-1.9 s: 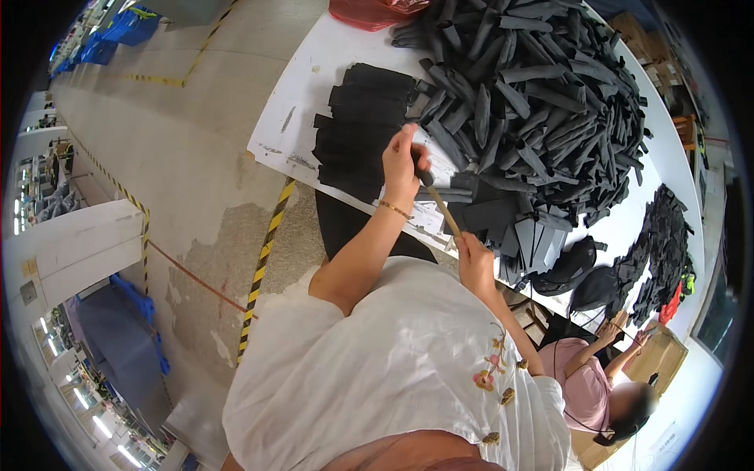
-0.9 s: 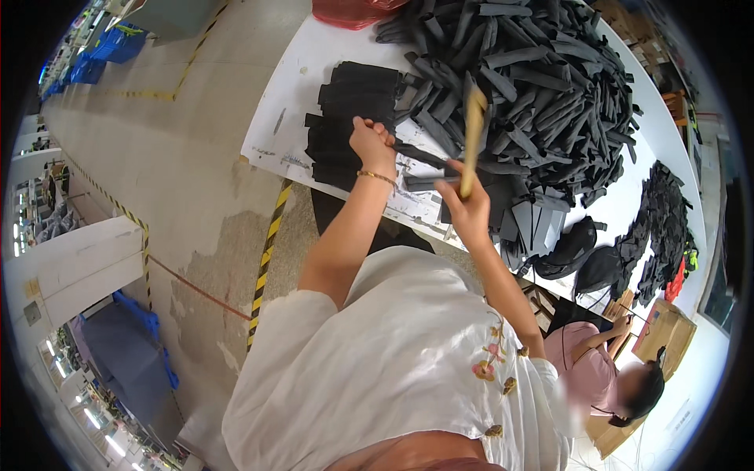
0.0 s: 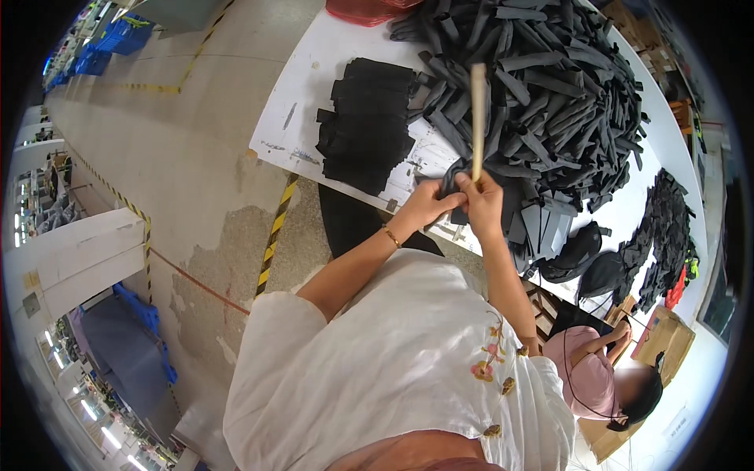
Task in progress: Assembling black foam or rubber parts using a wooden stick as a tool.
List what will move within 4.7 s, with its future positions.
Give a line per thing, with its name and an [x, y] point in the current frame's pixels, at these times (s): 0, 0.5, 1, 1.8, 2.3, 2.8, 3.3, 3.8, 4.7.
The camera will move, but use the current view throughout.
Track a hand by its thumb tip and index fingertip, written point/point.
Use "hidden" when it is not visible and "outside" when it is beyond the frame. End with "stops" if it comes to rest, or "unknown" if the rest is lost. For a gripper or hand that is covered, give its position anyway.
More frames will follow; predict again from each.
wooden stick: [477, 125] [586, 117] [431, 165] [420, 141] [431, 189] [479, 174] [512, 178] [545, 154] [534, 104]
black fabric sleeve: hidden hidden [375, 142] [415, 136] [404, 141] [391, 144] [458, 182] [503, 207] hidden
left hand: [460, 194]/[451, 203] [375, 156]/[376, 151] [386, 148]/[385, 142] [412, 131]/[417, 130] [397, 110]/[401, 112] [384, 124]/[387, 131] [446, 178]/[447, 183] [497, 221]/[492, 210] [390, 108]/[389, 102]
right hand: [462, 170]/[465, 174] [586, 161]/[591, 155] [477, 189]/[472, 177] [437, 183]/[437, 180] [453, 227]/[452, 228] [499, 215]/[501, 217] [519, 218]/[523, 215] [522, 198]/[514, 204] [543, 146]/[545, 143]

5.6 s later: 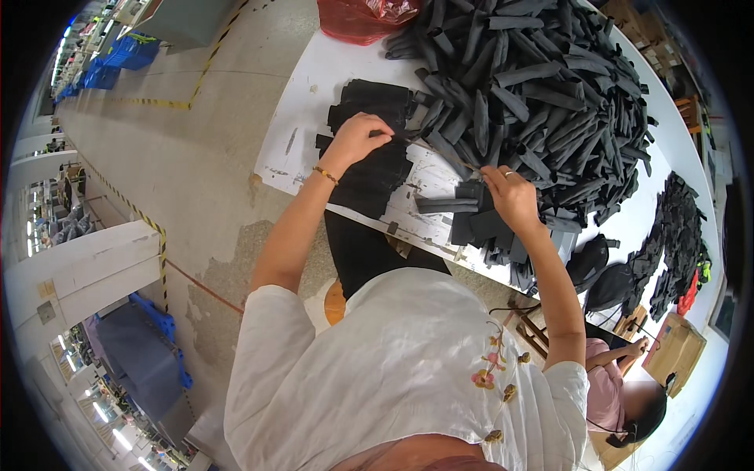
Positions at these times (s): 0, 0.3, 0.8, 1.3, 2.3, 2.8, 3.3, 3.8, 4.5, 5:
wooden stick: [448, 154] [422, 158] [419, 158] [432, 212] [446, 197] [432, 167] [437, 148] [425, 187] [445, 215] [437, 162]
black fabric sleeve: [395, 132] [420, 156] [416, 158] [410, 162] [400, 138] [420, 138] [434, 149] [409, 148] [423, 154] [428, 145]
left hand: [388, 138]/[388, 133] [406, 128]/[390, 100] [413, 150]/[420, 150] [403, 137]/[411, 149] [385, 115]/[400, 125] [441, 175]/[454, 190] [450, 165]/[465, 175] [415, 133]/[428, 148] [417, 132]/[435, 140] [434, 149]/[454, 159]
right hand: [490, 177]/[489, 170] [453, 186]/[450, 174] [434, 199]/[436, 193] [453, 256]/[456, 257] [472, 245]/[472, 242] [445, 210]/[444, 205] [447, 196]/[447, 197] [442, 234]/[444, 234] [465, 265]/[466, 266] [445, 214]/[445, 219]

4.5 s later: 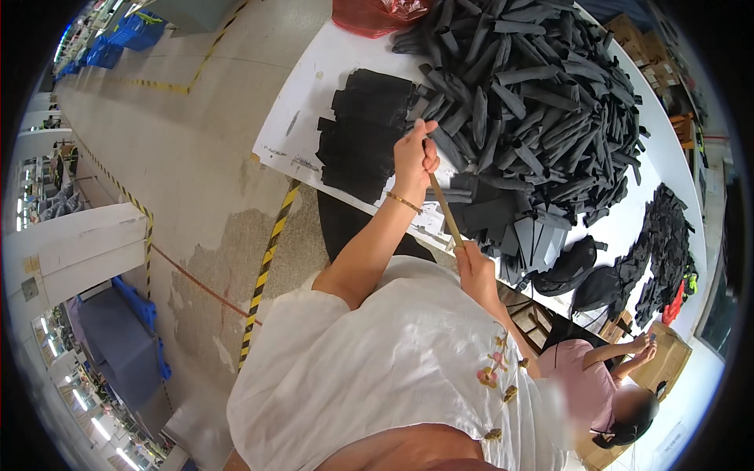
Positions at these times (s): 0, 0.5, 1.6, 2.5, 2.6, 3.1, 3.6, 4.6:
wooden stick: [442, 201] [437, 150] [447, 152] [438, 149] [433, 153] [441, 203] [435, 211] [577, 98]
black fabric sleeve: [424, 141] [430, 131] [435, 131] [433, 136] [429, 137] [424, 143] [410, 121] [493, 173]
left hand: [420, 119]/[436, 129] [437, 134]/[454, 146] [442, 136]/[463, 147] [434, 118]/[434, 123] [433, 115]/[433, 121] [424, 115]/[431, 125] [409, 119]/[419, 126] [464, 215]/[458, 228]
right hand: [459, 251]/[460, 252] [442, 200]/[441, 205] [443, 196]/[448, 191] [440, 196]/[443, 191] [437, 198]/[443, 195] [457, 254]/[461, 252] [454, 262]/[455, 262] [540, 138]/[530, 148]

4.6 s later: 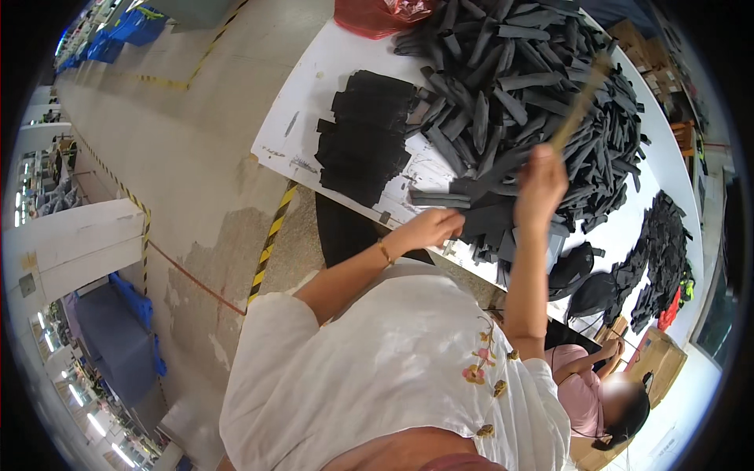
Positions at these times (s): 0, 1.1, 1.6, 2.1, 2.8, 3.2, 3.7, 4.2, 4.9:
wooden stick: [580, 106] [433, 167] [402, 155] [380, 158] [446, 122] [490, 95] [658, 76] [454, 132] [434, 142]
black fabric sleeve: hidden [373, 138] [407, 154] [374, 150] [406, 160] [452, 155] [594, 71] hidden hidden
left hand: [463, 220]/[456, 233] [378, 144]/[378, 141] [408, 158]/[408, 150] [366, 121]/[373, 126] [369, 125]/[381, 131] [449, 168]/[445, 180] [432, 162]/[428, 166] [381, 114]/[381, 110] [394, 120]/[394, 117]
right hand: [542, 146]/[531, 156] [469, 195]/[468, 190] [436, 177]/[435, 171] [403, 193]/[405, 197] [418, 166]/[423, 162] [461, 140]/[462, 148] [631, 62]/[620, 69] [489, 154]/[487, 145] [466, 160]/[465, 151]

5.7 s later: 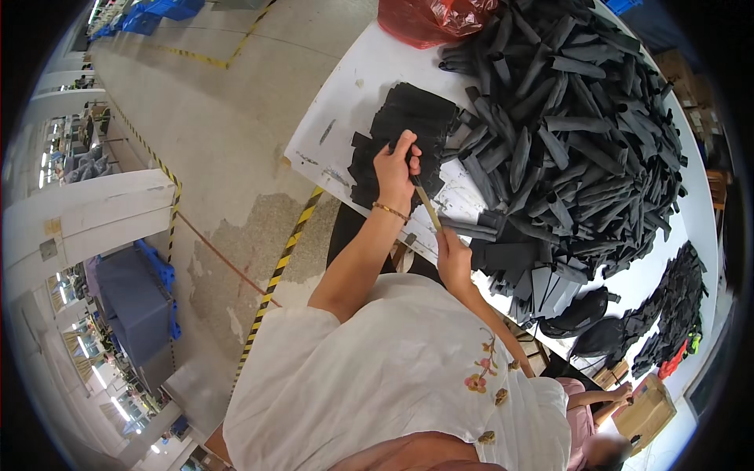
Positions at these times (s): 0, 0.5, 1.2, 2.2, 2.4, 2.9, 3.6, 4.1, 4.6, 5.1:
wooden stick: [424, 198] [475, 176] [629, 161] [483, 156] [475, 159] [491, 173] [429, 161] [456, 232] [476, 160] [479, 165]
black fabric sleeve: [411, 162] [434, 188] [529, 188] hidden hidden hidden hidden hidden hidden hidden
black fabric sleeve: hidden hidden hidden [421, 122] [432, 131] [434, 133] [428, 168] [405, 153] [466, 187] [648, 121]
left hand: [410, 132]/[413, 141] [409, 138]/[415, 146] [493, 219]/[487, 234] [424, 124]/[425, 121] [436, 134]/[439, 130] [437, 137]/[440, 133] [429, 151]/[434, 155] [407, 129]/[408, 138] [467, 192]/[471, 179] [450, 200]/[447, 194]
right hand: [440, 236]/[441, 237] [449, 211]/[457, 202] [589, 158]/[581, 159] [515, 185]/[516, 177] [505, 184]/[505, 176] [528, 208]/[529, 198] [446, 201]/[446, 196] [466, 271]/[473, 274] [468, 194]/[469, 191] [686, 142]/[676, 143]

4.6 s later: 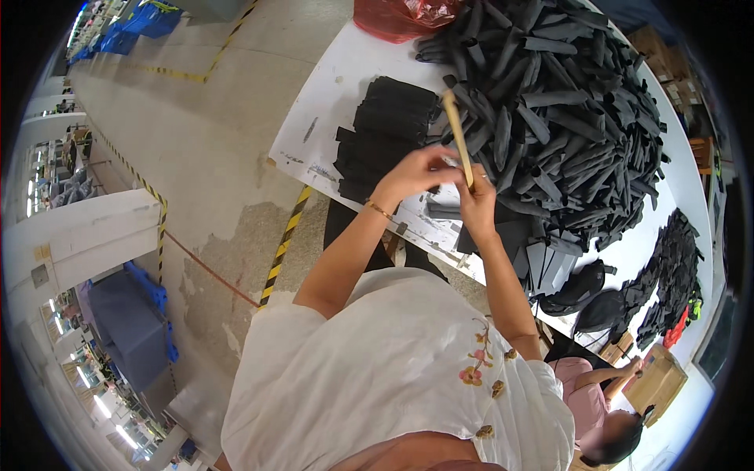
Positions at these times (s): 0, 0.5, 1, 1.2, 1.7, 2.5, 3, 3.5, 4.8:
wooden stick: [459, 141] [462, 146] [465, 151] [459, 149] [433, 178] [421, 212] [456, 136] [566, 115] [452, 180]
black fabric sleeve: [452, 168] [622, 85] hidden hidden hidden hidden hidden hidden hidden
black fabric sleeve: hidden hidden [397, 127] [398, 126] [433, 178] [398, 162] [428, 174] [495, 181] hidden
left hand: [454, 172]/[457, 161] [437, 183]/[434, 178] [399, 131]/[399, 128] [401, 131]/[402, 127] [429, 164]/[422, 136] [399, 138]/[403, 144] [408, 141]/[410, 147] [477, 204]/[468, 220] [397, 167]/[398, 161]
right hand: [455, 174]/[456, 173] [661, 99]/[651, 103] [508, 177]/[505, 165] [503, 175]/[499, 162] [458, 202]/[453, 188] [439, 253]/[440, 255] [439, 181]/[443, 181] [527, 148]/[524, 149] [498, 199]/[496, 189]

